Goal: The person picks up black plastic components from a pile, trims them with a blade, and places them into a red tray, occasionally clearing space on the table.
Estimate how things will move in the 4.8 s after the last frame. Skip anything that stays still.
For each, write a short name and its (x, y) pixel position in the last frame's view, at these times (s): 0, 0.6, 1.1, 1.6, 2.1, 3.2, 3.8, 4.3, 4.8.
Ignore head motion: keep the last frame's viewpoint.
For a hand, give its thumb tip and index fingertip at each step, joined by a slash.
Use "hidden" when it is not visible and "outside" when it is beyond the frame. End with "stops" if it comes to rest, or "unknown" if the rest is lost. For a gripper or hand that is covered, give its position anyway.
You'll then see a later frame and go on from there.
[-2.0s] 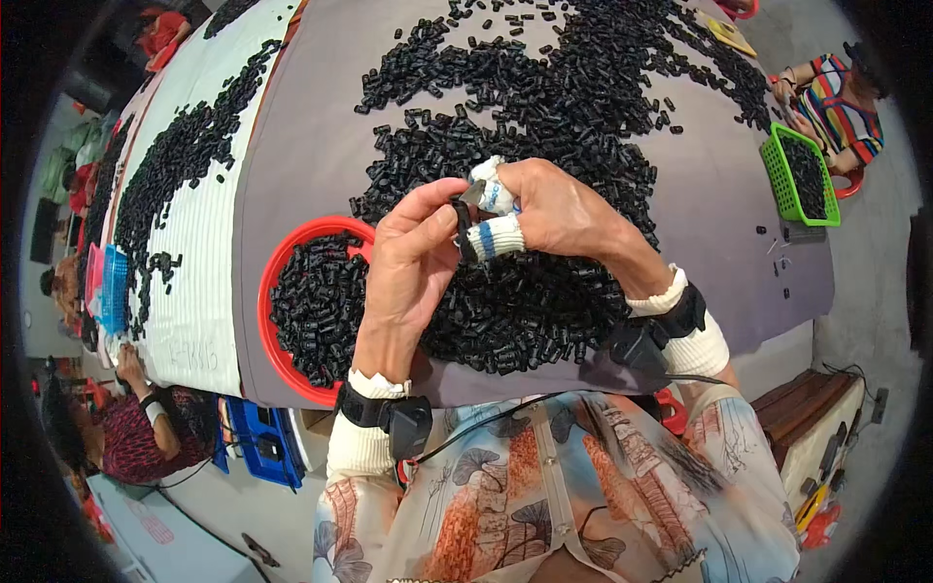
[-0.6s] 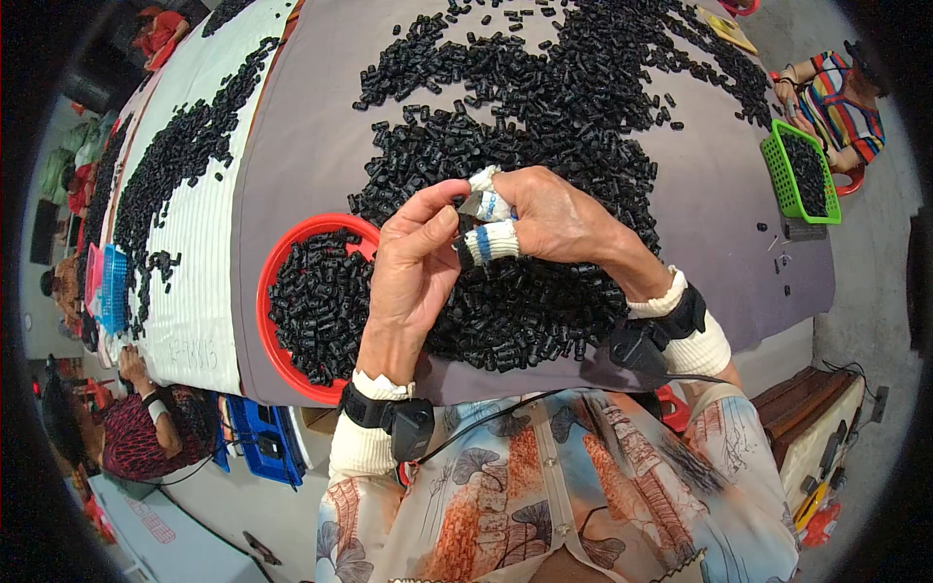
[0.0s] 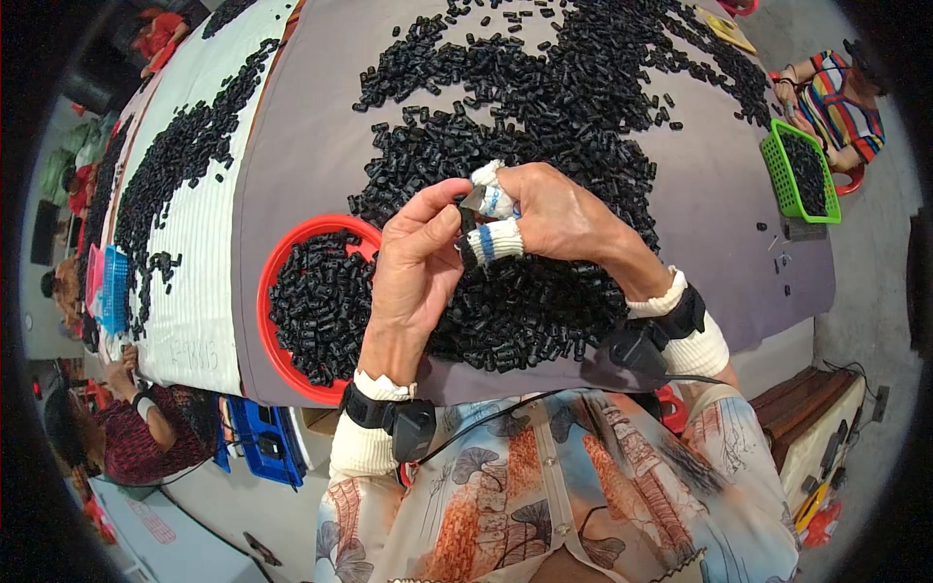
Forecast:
small metal blade: (472, 198) (457, 169) (532, 167) (518, 194) (448, 88) (432, 115) (438, 151) (435, 165) (439, 172)
black plastic component: hidden hidden hidden hidden (412, 132) (424, 165) (419, 169) (430, 183) (434, 190)
left hand: (451, 207)/(462, 182) (325, 268)/(323, 247) (497, 249)/(478, 241) (501, 235)/(492, 227) (377, 137)/(402, 123) (405, 171)/(419, 151) (397, 163)/(418, 145) (405, 172)/(424, 151) (412, 174)/(432, 156)
right hand: (467, 247)/(489, 220) (470, 198)/(465, 201) (552, 192)/(555, 202) (527, 218)/(530, 216) (448, 129)/(449, 123) (447, 154)/(443, 158) (435, 187)/(441, 175) (439, 208)/(464, 187) (445, 215)/(470, 196)

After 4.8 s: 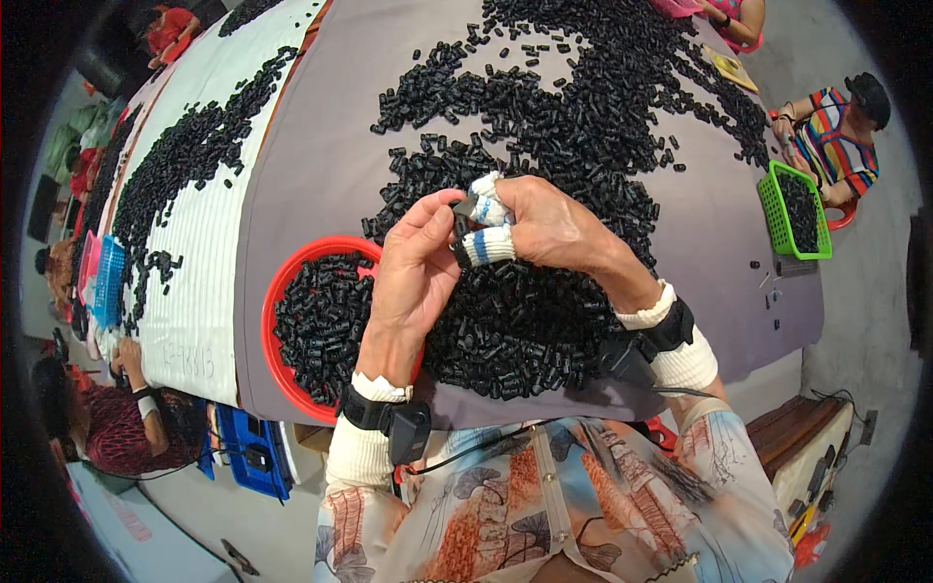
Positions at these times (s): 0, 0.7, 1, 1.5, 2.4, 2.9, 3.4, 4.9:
small metal blade: (465, 207) (472, 219) (475, 222) (480, 225) (483, 227) stops
black plastic component: (459, 224) (468, 235) (471, 239) (476, 242) (478, 244) (483, 244) stops
left hand: (440, 207)/(459, 191) (448, 219)/(468, 201) (451, 218)/(472, 205) (459, 223)/(475, 208) (461, 225)/(478, 207) (464, 228)/(478, 210) (465, 230)/(479, 210) (468, 226)/(485, 207)
right hand: (470, 249)/(492, 232) (473, 256)/(489, 238) (476, 260)/(494, 244) (476, 264)/(498, 245) (478, 269)/(502, 252) (481, 272)/(503, 255) (488, 268)/(508, 250) (493, 265)/(510, 256)

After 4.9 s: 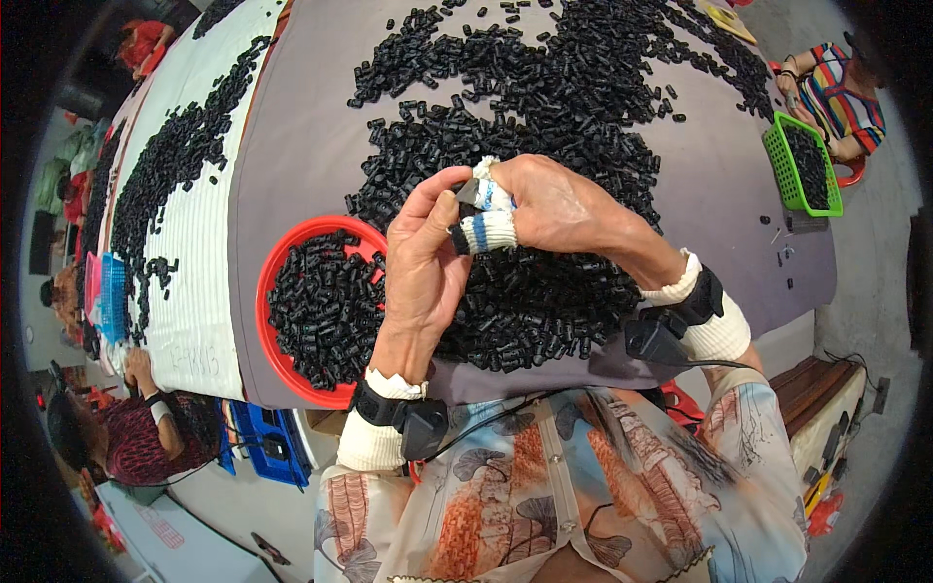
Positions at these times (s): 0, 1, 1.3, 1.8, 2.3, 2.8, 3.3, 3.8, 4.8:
small metal blade: (466, 192) (470, 186) (469, 191) (472, 187) (469, 189) (471, 189) (457, 195) (321, 200) (423, 213)
black plastic component: (465, 210) (466, 205) (465, 209) (465, 209) (465, 209) (456, 204) (454, 215) (444, 221) (423, 234)
right hand: (473, 232)/(494, 220) (468, 235)/(500, 216) (471, 238)/(499, 218) (465, 239)/(494, 212) (468, 234)/(495, 211) (467, 238)/(491, 215) (459, 245)/(483, 217) (336, 254)/(366, 231) (427, 263)/(455, 234)

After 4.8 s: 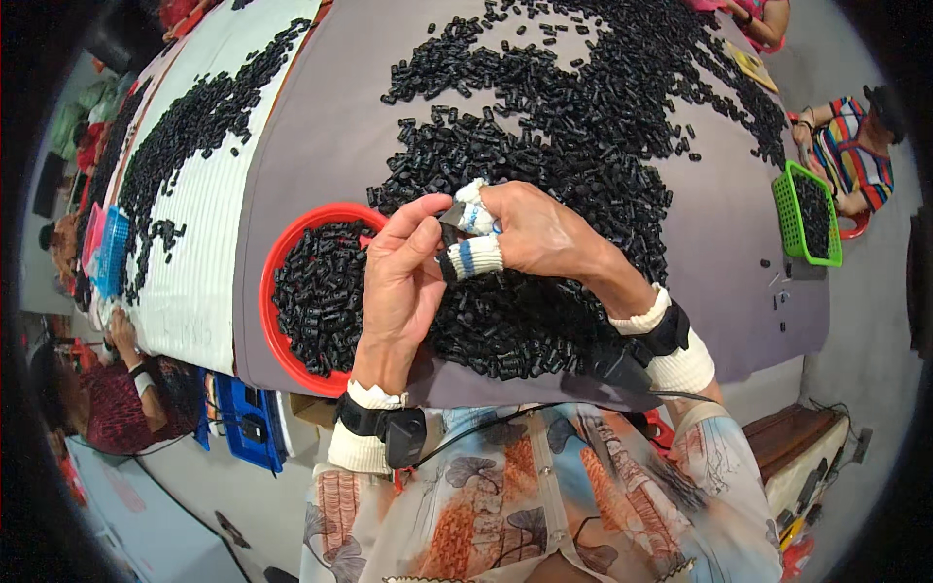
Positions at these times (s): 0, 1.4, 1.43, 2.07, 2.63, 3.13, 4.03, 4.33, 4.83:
small metal blade: (452, 214) (473, 222) (473, 222) (475, 210) (476, 223) (480, 201) (479, 218) (478, 225) (487, 206)
black plastic component: (449, 233) (474, 238) (474, 238) (467, 229) (472, 237) (473, 222) (475, 236) (473, 242) (464, 232)
left hand: (426, 221)/(441, 197) (458, 222)/(473, 203) (457, 222)/(473, 203) (447, 216)/(463, 195) (451, 218)/(467, 196) (453, 215)/(467, 192) (455, 214)/(476, 200) (459, 217)/(476, 202) (439, 214)/(460, 197)
right hand: (450, 261)/(478, 239) (475, 259)/(492, 249) (476, 260)/(492, 249) (468, 257)/(493, 241) (481, 256)/(498, 245) (471, 256)/(495, 235) (479, 259)/(502, 245) (484, 263)/(501, 249) (479, 257)/(490, 238)

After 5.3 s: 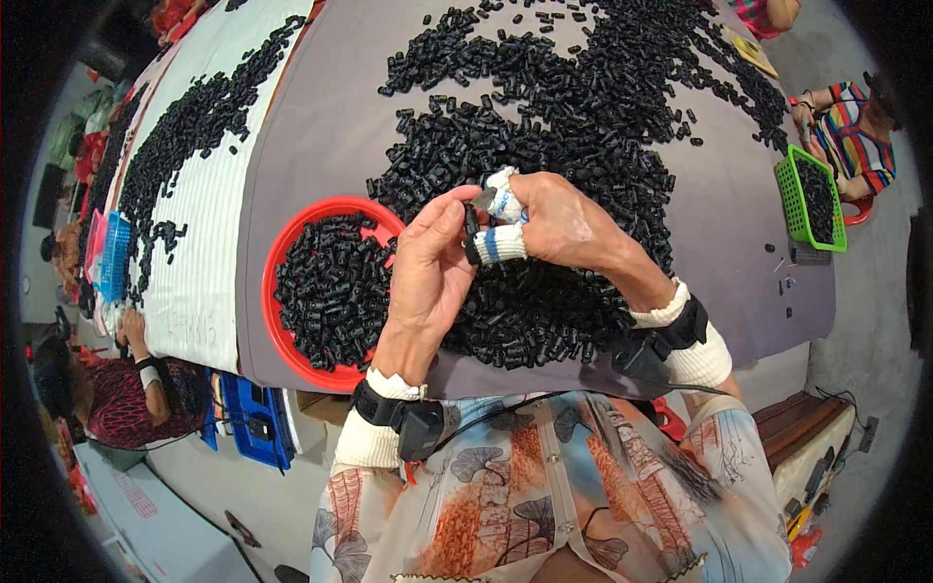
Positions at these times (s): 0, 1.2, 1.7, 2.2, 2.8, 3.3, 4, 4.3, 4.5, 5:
small metal blade: (484, 198) (530, 151) (578, 178) (546, 173) (490, 149) (487, 155) (499, 162) (497, 171) stops
black plastic component: hidden hidden hidden (487, 202) (472, 198) (466, 182) (477, 183) (481, 190) stops
left hand: (448, 204)/(470, 188) (342, 247)/(342, 234) (500, 225)/(498, 208) (483, 208)/(483, 198) (464, 200)/(470, 190) (440, 170)/(460, 156) (453, 173)/(474, 157) stops
right hand: (480, 247)/(497, 224) (549, 185)/(551, 197) (599, 207)/(590, 216) (558, 205)/(548, 204) (490, 185)/(496, 194) (474, 201)/(484, 186) (488, 201)/(496, 196) (486, 208)/(494, 201) (485, 220)/(507, 206) (482, 224)/(499, 207)

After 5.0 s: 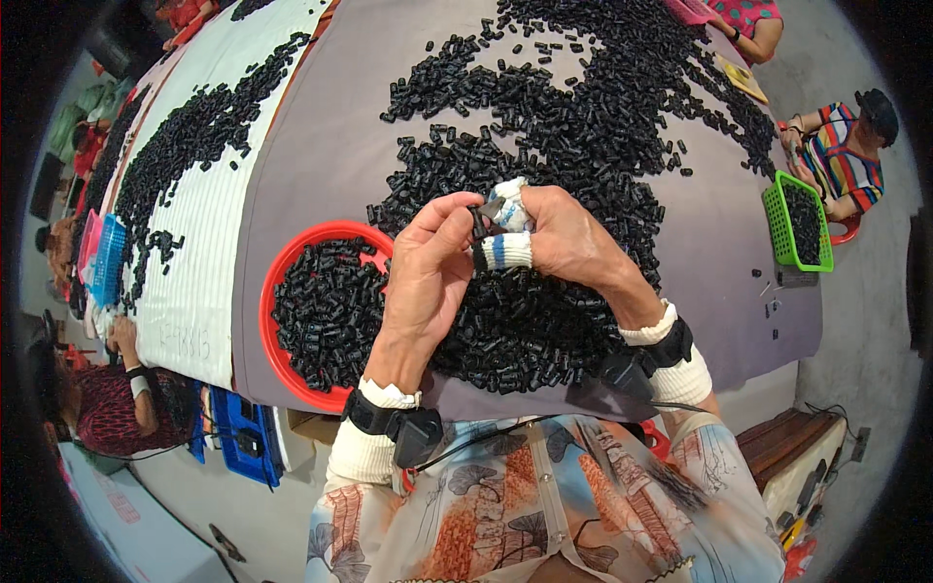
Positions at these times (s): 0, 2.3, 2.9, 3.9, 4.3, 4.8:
small metal blade: (491, 208) (489, 224) (488, 225) (482, 236) (528, 197) (538, 236)
black plastic component: (478, 224) (484, 242) (482, 244) (478, 253) hidden hidden
left hand: (460, 212)/(472, 197) (469, 230)/(479, 206) (466, 231)/(477, 207) (461, 235)/(471, 213) (361, 282)/(358, 268) (481, 271)/(471, 257)
right hand: (482, 256)/(497, 240) (489, 268)/(511, 252) (485, 269)/(505, 249) (479, 279)/(500, 256) (555, 226)/(541, 229) (557, 253)/(557, 261)

